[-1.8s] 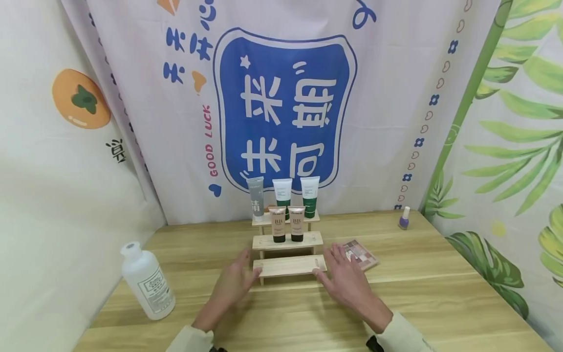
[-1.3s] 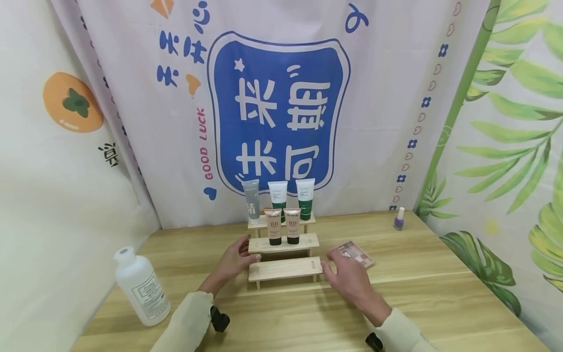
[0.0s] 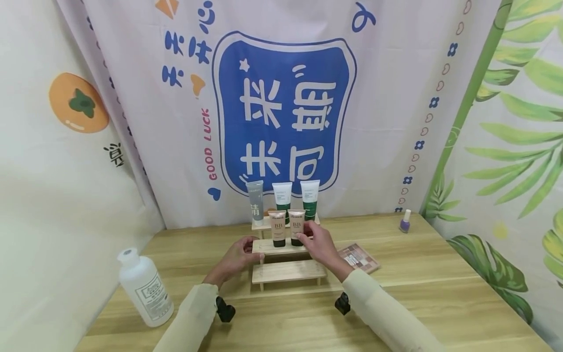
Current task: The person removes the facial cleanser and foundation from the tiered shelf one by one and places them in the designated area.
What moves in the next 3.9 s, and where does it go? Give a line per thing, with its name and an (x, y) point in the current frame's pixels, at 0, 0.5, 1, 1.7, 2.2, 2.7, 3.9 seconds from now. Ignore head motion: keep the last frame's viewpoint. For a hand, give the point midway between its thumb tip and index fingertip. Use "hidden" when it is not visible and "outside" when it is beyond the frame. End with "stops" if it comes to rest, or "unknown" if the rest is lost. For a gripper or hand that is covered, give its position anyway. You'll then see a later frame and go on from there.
beige BB cream tube: (297, 228) (301, 232) (271, 281) (247, 330) (249, 333) stops
right hand: (290, 229) (292, 234) (266, 285) (240, 340) (241, 334) (242, 314) (270, 228)

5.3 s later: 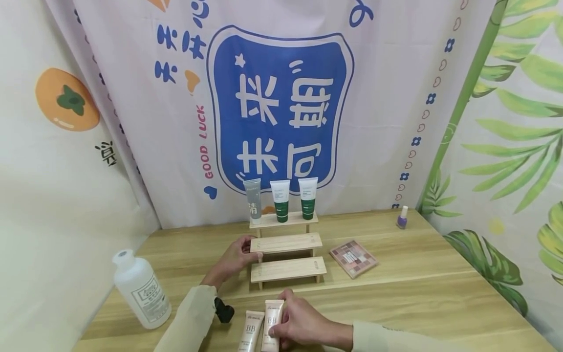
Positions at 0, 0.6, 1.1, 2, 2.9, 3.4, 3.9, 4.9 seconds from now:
white and green cleanser tube: (308, 198) (308, 198) (308, 198) (308, 198) (308, 199) (309, 219) (303, 294) (301, 327)
right hand: (265, 318) (268, 327) (267, 328) (281, 254) (301, 200) (300, 223) (298, 279) (291, 320)

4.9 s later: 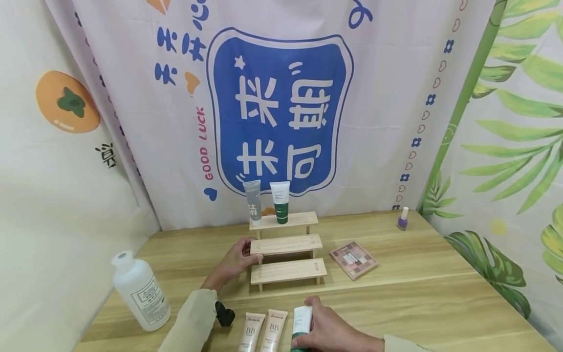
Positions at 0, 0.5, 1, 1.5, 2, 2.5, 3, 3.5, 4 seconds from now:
white and green cleanser tube: (281, 201) (281, 201) (281, 201) (281, 201) (281, 201) (281, 201) (277, 203) (288, 212) (308, 282)
right hand: (291, 323) (290, 325) (289, 325) (292, 317) (297, 243) (284, 200) (271, 199) (284, 208) (306, 265)

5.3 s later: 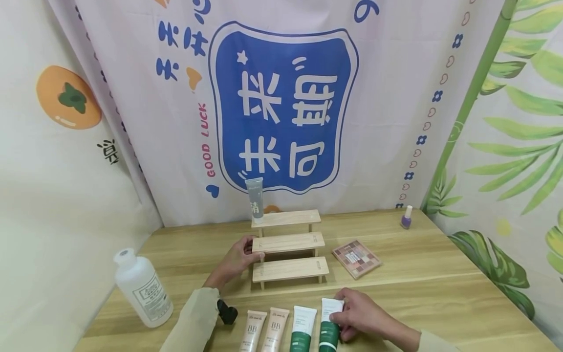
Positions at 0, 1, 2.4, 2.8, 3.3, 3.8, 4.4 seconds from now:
grey cleanser tube: (255, 198) (255, 198) (255, 199) (262, 195) (303, 250) (356, 307) hidden
right hand: (323, 311) (308, 197) (249, 208) (253, 202) (292, 251) (346, 293) unknown

